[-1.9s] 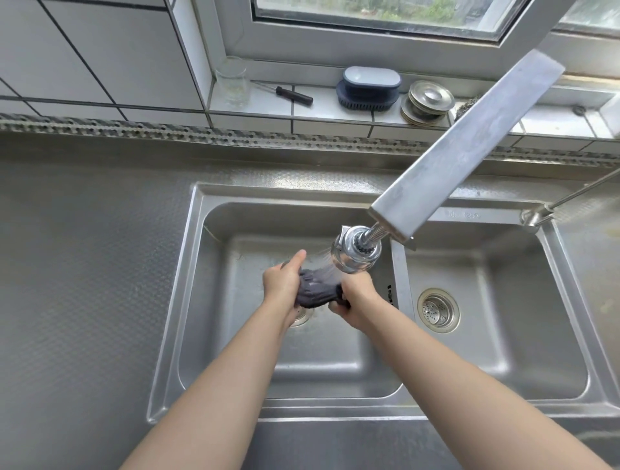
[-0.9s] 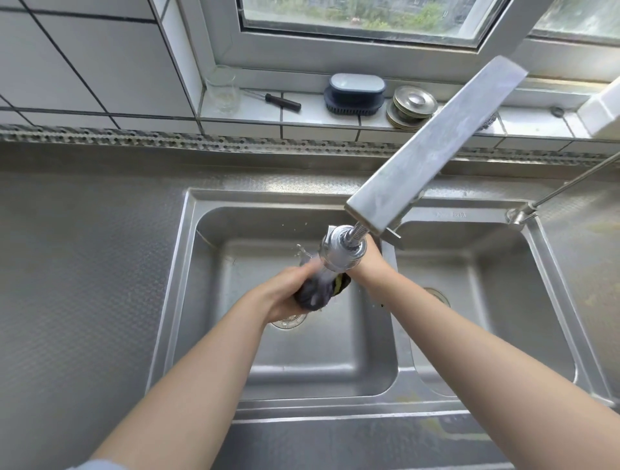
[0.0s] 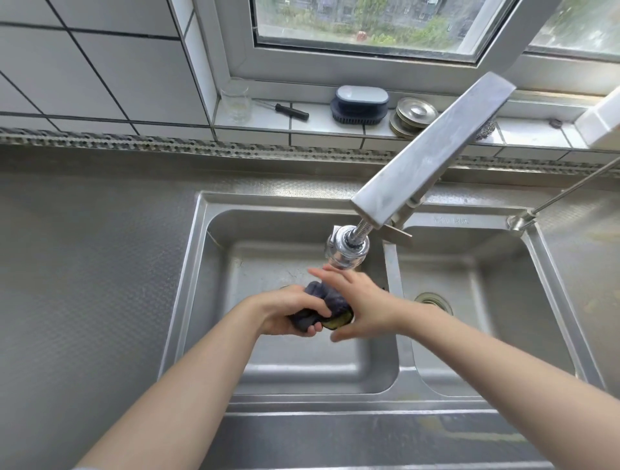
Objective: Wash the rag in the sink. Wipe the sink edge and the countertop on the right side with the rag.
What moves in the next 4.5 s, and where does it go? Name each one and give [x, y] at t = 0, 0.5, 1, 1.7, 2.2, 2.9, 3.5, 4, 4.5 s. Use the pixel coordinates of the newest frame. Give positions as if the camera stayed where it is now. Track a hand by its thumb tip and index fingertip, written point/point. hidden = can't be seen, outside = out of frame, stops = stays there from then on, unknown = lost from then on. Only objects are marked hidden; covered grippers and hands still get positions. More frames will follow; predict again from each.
gray and yellow-green rag: [322, 305] [306, 319] [301, 311] [305, 320] [309, 319] [299, 340] [385, 379] [386, 457] [371, 457]
left hand: [331, 318]/[335, 308] [301, 292]/[327, 332] [320, 326]/[302, 309] [296, 308]/[291, 301] [304, 341]/[294, 318] [285, 342]/[297, 316] [318, 374]/[326, 368] [349, 383]/[333, 390] [306, 398]/[302, 393]
right hand: [332, 340]/[310, 272] [322, 315]/[316, 309] [331, 290]/[319, 289] [304, 345]/[306, 336] [315, 335]/[315, 312] [325, 343]/[335, 334] [427, 333]/[432, 336] [448, 450]/[449, 453] [386, 454]/[384, 435]

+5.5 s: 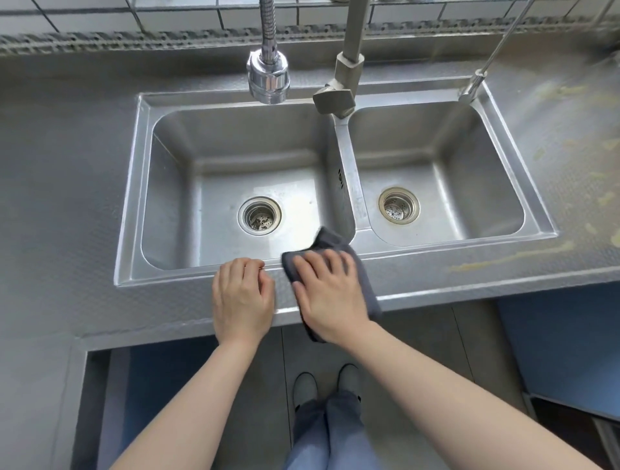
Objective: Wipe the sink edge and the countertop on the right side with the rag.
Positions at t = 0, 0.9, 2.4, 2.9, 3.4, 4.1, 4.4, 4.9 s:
gray and yellow-green rag: [331, 274] [336, 282] [561, 247] [539, 256] [521, 260] [608, 242] outside outside
left hand: [259, 274]/[259, 270] [250, 268]/[254, 266] [440, 280]/[431, 262] [436, 282]/[434, 262] [439, 282]/[433, 263] [523, 259]/[508, 240] [556, 249]/[537, 234] [564, 246]/[542, 238]
right hand: [300, 283]/[303, 263] [315, 291]/[307, 263] [549, 261]/[540, 231] [529, 263]/[517, 236] [504, 272]/[498, 241] [595, 255]/[588, 225] outside outside

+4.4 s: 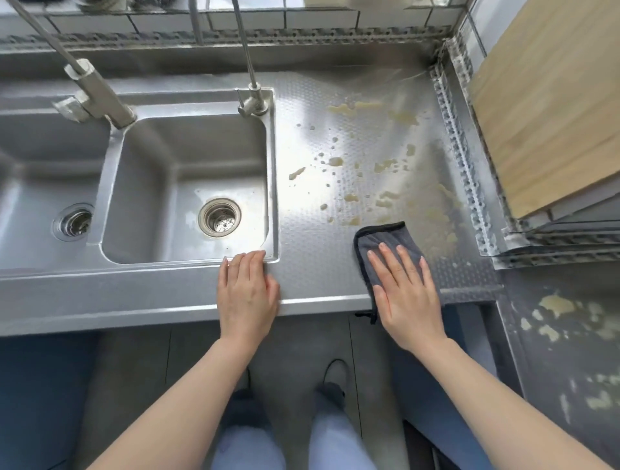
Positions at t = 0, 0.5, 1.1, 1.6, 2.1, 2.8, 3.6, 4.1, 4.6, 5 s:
gray and yellow-green rag: [392, 266] [454, 244] [443, 206] [427, 208] [397, 233] [366, 190] [309, 209] [301, 183] [323, 180] [344, 198]
left hand: [264, 276]/[258, 258] [275, 272]/[268, 262] [276, 261]/[268, 262] [274, 257]/[269, 263] [272, 253]/[271, 262] [272, 262]/[272, 262] [268, 271]/[270, 262] [263, 266]/[271, 259] [262, 251]/[268, 252] [276, 221]/[271, 202]
right hand: [381, 286]/[377, 254] [427, 234]/[447, 208] [423, 193]/[437, 171] [408, 197]/[417, 171] [372, 223]/[386, 195] [344, 180]/[356, 155] [282, 214]/[275, 191] [272, 186]/[271, 173] [300, 179]/[297, 155] [324, 199]/[315, 176]

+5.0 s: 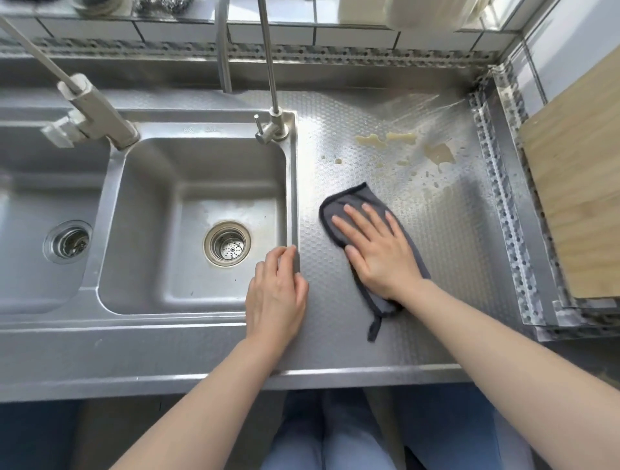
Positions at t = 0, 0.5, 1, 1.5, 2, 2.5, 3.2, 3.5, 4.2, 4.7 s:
gray and yellow-green rag: [372, 247] [435, 239] [469, 216] [460, 187] [443, 145] [428, 133] [366, 164] [371, 136] [340, 176] [321, 158]
left hand: [296, 275]/[291, 250] [315, 235]/[289, 230] [319, 207]/[290, 202] [319, 204]/[291, 197] [314, 203]/[291, 198] [311, 202]/[289, 198] [309, 203]/[290, 198] [307, 205]/[290, 198] [298, 222]/[292, 214] [294, 222]/[294, 220]
right hand: [350, 247]/[340, 218] [409, 235]/[415, 203] [443, 207]/[466, 181] [430, 179]/[453, 154] [419, 136]/[428, 115] [407, 120]/[415, 101] [340, 165]/[333, 141] [346, 128]/[352, 104] [316, 176]/[303, 156] [298, 159]/[290, 152]

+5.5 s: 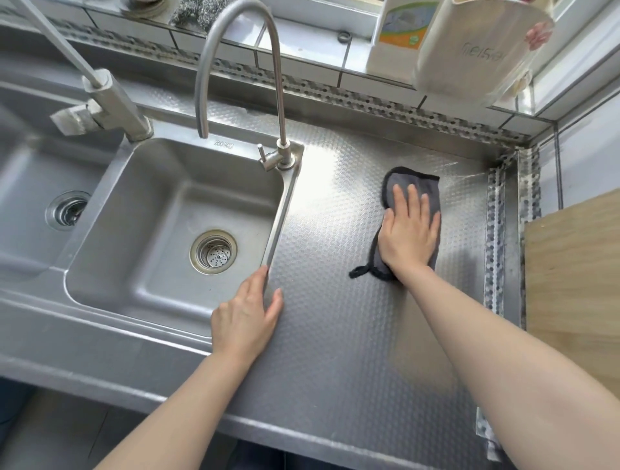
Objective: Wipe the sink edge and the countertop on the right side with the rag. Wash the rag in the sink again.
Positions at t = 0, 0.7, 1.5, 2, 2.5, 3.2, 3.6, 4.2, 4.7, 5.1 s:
gray and yellow-green rag: [407, 222] [327, 312] [114, 231] outside outside outside outside outside outside outside
metal faucet lever handle: [73, 120] [73, 120] [73, 120] [73, 120] [65, 109] [67, 110] [15, 90] [3, 94] stops
left hand: [278, 291]/[263, 265] [244, 301]/[242, 312] [96, 259]/[109, 210] outside outside outside outside outside [8, 160]/[12, 183] outside
right hand: [390, 211]/[399, 187] [317, 319]/[299, 293] [124, 203]/[117, 199] [17, 170]/[18, 173] [48, 114]/[67, 139] [60, 122]/[73, 144] [3, 126]/[9, 112] outside/[5, 145] outside outside

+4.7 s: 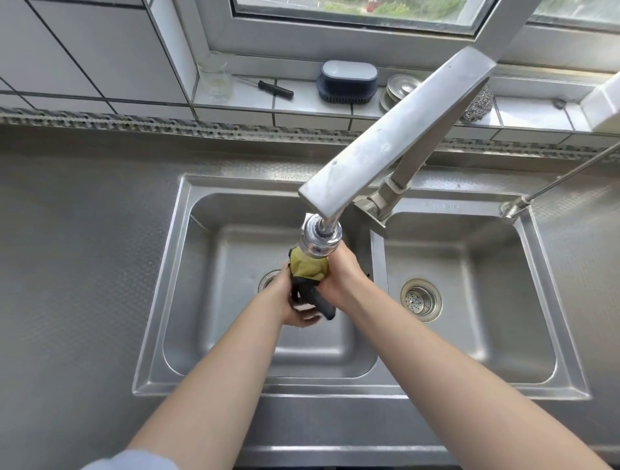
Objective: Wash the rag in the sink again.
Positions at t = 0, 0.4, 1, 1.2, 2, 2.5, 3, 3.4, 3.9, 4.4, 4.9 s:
gray and yellow-green rag: [309, 279] [305, 290] [300, 264] [297, 261] [289, 255] [298, 273] [287, 270] [307, 270] [307, 274] [313, 271] [308, 272]
left hand: [310, 264]/[316, 284] [293, 258]/[301, 265] [270, 264]/[270, 240] [275, 256]/[276, 245] [273, 249]/[267, 248] [282, 243]/[289, 246] [271, 236]/[279, 246] [311, 242]/[320, 251] [313, 260]/[324, 277] [317, 243]/[327, 259] [306, 259]/[322, 264]
right hand: [311, 240]/[306, 240] [297, 257]/[299, 270] [318, 256]/[329, 272] [314, 240]/[312, 250] [322, 239]/[330, 250] [308, 271]/[310, 279] [294, 254]/[287, 267] [335, 236]/[334, 258] [302, 263]/[299, 257] [322, 238]/[324, 238] [349, 244]/[349, 244]

